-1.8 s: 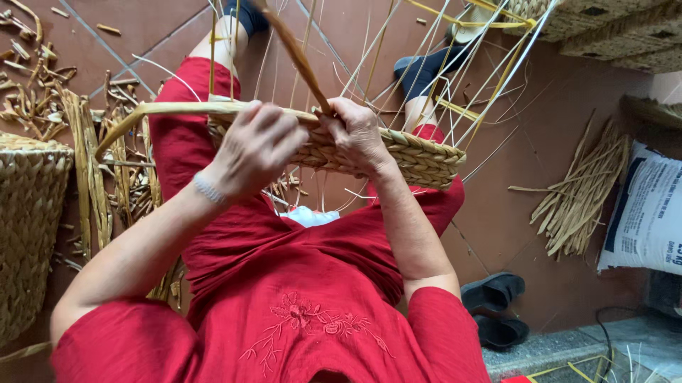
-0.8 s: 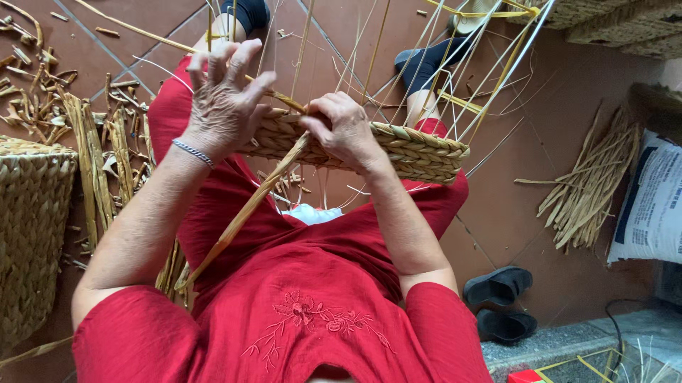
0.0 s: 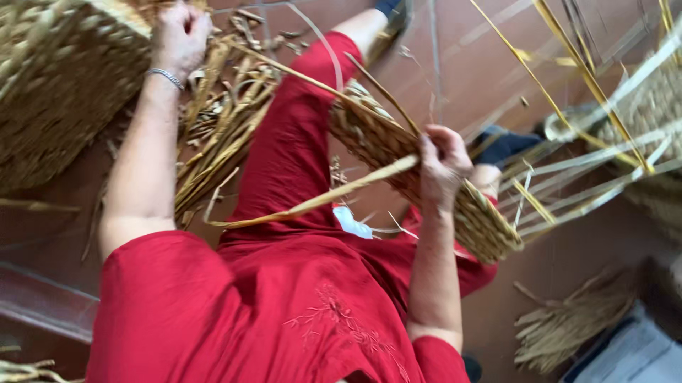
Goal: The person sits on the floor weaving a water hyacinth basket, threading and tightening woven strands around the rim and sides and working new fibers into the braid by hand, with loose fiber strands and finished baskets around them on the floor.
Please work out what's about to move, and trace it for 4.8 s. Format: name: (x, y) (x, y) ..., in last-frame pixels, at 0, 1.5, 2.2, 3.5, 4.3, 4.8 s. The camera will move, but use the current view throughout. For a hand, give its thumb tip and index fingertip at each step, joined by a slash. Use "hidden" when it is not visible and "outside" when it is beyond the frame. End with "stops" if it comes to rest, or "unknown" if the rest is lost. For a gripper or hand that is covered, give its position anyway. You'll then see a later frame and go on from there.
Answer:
long tan water hyacinth strand: hidden (312, 57) (311, 49) (299, 50) (280, 73) (324, 94)
left hand: (215, 2)/(213, 9) (408, 141)/(403, 134) (404, 140)/(399, 135) (425, 96)/(428, 86) (358, 87)/(357, 90) (308, 32)/(305, 13)
right hand: (423, 134)/(430, 128) (411, 160)/(418, 157) (419, 143)/(423, 143) (410, 140)/(416, 123) (403, 118)/(402, 123) (403, 114)/(406, 117)

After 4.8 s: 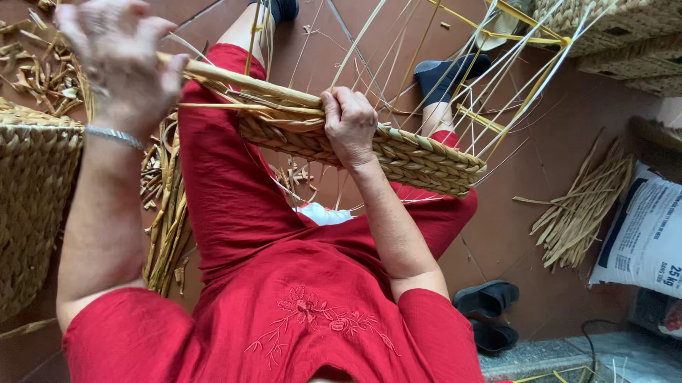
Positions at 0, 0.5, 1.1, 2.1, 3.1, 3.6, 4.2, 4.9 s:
long tan water hyacinth strand: (240, 106) (193, 106) (183, 96) (203, 75) (226, 36) (236, 92) (229, 160) (235, 167)
left hand: (188, 56)/(175, 40) (284, 136)/(286, 121) (268, 99)/(278, 90) (310, 110)/(321, 92) (305, 100)/(309, 86) (291, 63)/(286, 66) (297, 110)/(294, 48) (256, 106)/(257, 99)
right hand: (324, 91)/(328, 93) (323, 88)/(319, 82) (333, 91)/(335, 83) (329, 94)/(339, 76) (323, 100)/(319, 91) (322, 95)/(318, 86) (313, 102)/(308, 101) (311, 84)/(309, 48)

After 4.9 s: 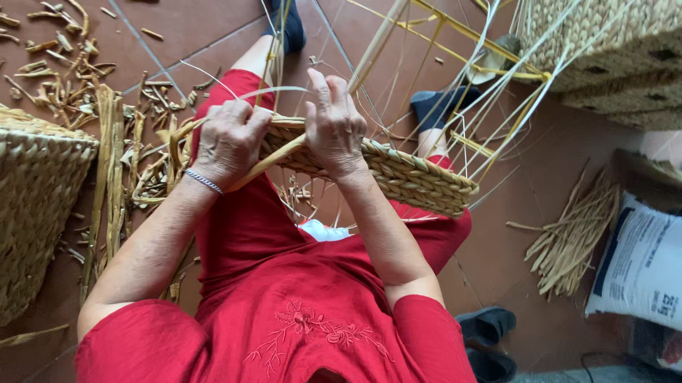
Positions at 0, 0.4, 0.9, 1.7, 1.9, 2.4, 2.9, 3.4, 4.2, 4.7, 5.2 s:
long tan water hyacinth strand: (240, 181) (246, 180) (231, 173) (228, 79) (254, 38) (250, 37) (217, 99) (193, 99) (181, 102) (232, 78) (221, 86)
left hand: (263, 125)/(264, 119) (260, 134)/(268, 116) (247, 112)/(237, 114) (221, 92)/(225, 83) (268, 113)/(274, 109) (273, 65)/(273, 79) (266, 116)/(264, 75) (252, 97)/(242, 98) (269, 91)/(266, 77) (298, 73)/(288, 63) (232, 107)/(250, 120)
right hand: (315, 107)/(315, 75) (362, 58)/(349, 56) (318, 104)/(319, 102) (289, 118)/(283, 101) (297, 113)/(293, 100) (307, 113)/(304, 106) (298, 116)/(293, 112) (300, 101)/(305, 102) (289, 110)/(285, 102) (302, 107)/(296, 103) (298, 91)/(300, 86)

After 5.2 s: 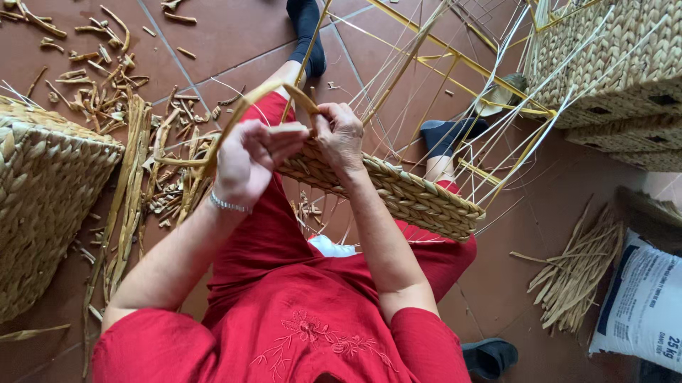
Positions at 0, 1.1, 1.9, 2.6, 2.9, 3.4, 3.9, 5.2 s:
partly woven basket on a yellow wire frame: (378, 186) (375, 185) (377, 183) (370, 180) (357, 173) (349, 179) (344, 170) hidden
long tan water hyacinth strand: (245, 103) (253, 145) (316, 36) (328, 64) (254, 73) (220, 64) (200, 83) hidden
thin pale binding strip: (501, 215) (501, 215) (501, 215) (501, 215) (501, 215) (501, 215) (501, 215) (512, 229)
left hand: (254, 123)/(270, 135) (250, 157)/(241, 147) (293, 95)/(298, 80) (288, 86)/(287, 92) (205, 54)/(218, 63) (188, 62)/(198, 68) (195, 74)/(199, 71) unknown
right hand: (316, 111)/(317, 108) (302, 110)/(300, 97) (296, 99)/(298, 87) (378, 150)/(372, 144) (463, 197)/(460, 193) (488, 223)/(485, 219) (469, 204)/(465, 195) (473, 230)/(470, 231)

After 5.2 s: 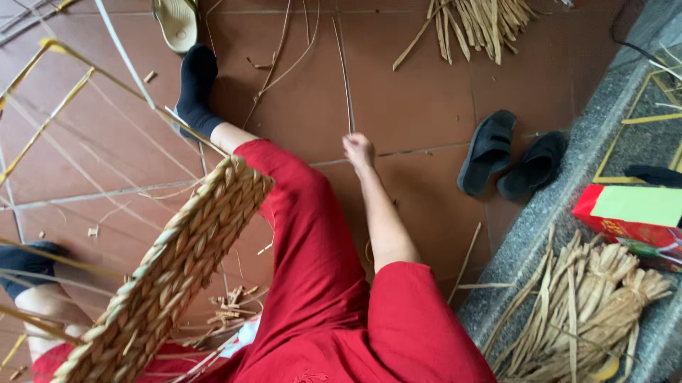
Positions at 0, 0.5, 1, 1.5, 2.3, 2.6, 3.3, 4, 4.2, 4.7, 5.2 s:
partly woven basket on a yellow wire frame: hidden hidden hidden (179, 250) (180, 244) (161, 281) (151, 279) (129, 303) (141, 289) (140, 293) (150, 283)
thin pale binding strip: (345, 80) (342, 81) (351, 62) (102, 381) outside outside (148, 372) (137, 374) (145, 362) (137, 354) (121, 381)
right hand: (333, 121)/(336, 122) (342, 138)/(348, 138) (349, 150)/(342, 137) (242, 330)/(232, 335) outside outside outside (18, 374)/(0, 365) (55, 363)/(34, 357) (45, 351)/(31, 352) (76, 300)/(45, 308)

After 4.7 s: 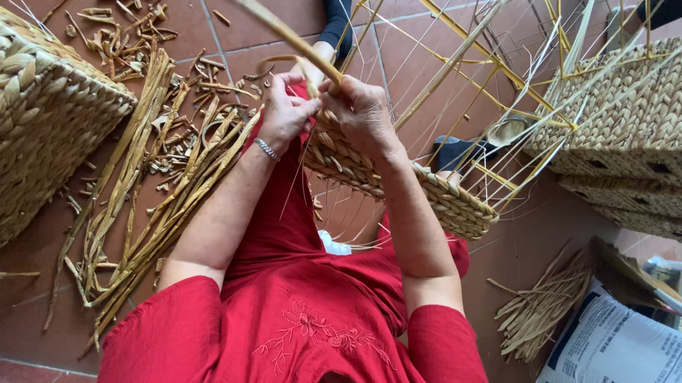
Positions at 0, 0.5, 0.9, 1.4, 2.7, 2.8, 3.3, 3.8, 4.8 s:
long tan water hyacinth strand: (277, 27) (254, 97) (263, 64) (250, 87) (239, 99) (249, 77) (353, 107) (455, 165) (435, 185)
thin pale binding strip: (302, 157) (300, 161) (298, 162) (294, 171) (293, 166) (292, 164) (291, 168) stops
left hand: (321, 95)/(310, 80) (329, 107)/(345, 95) (332, 88)/(341, 95) (322, 96)/(320, 87) (318, 102)/(325, 93) (318, 99)/(320, 90) (331, 132)/(337, 111) (325, 115)/(322, 114) (335, 124)/(347, 116)
right hand: (325, 97)/(325, 87) (348, 104)/(345, 85) (346, 100)/(348, 93) (320, 106)/(324, 98) (351, 110)/(362, 81) (348, 98)/(361, 72) (321, 130)/(325, 112) (346, 115)/(362, 123) (386, 165)/(392, 159)

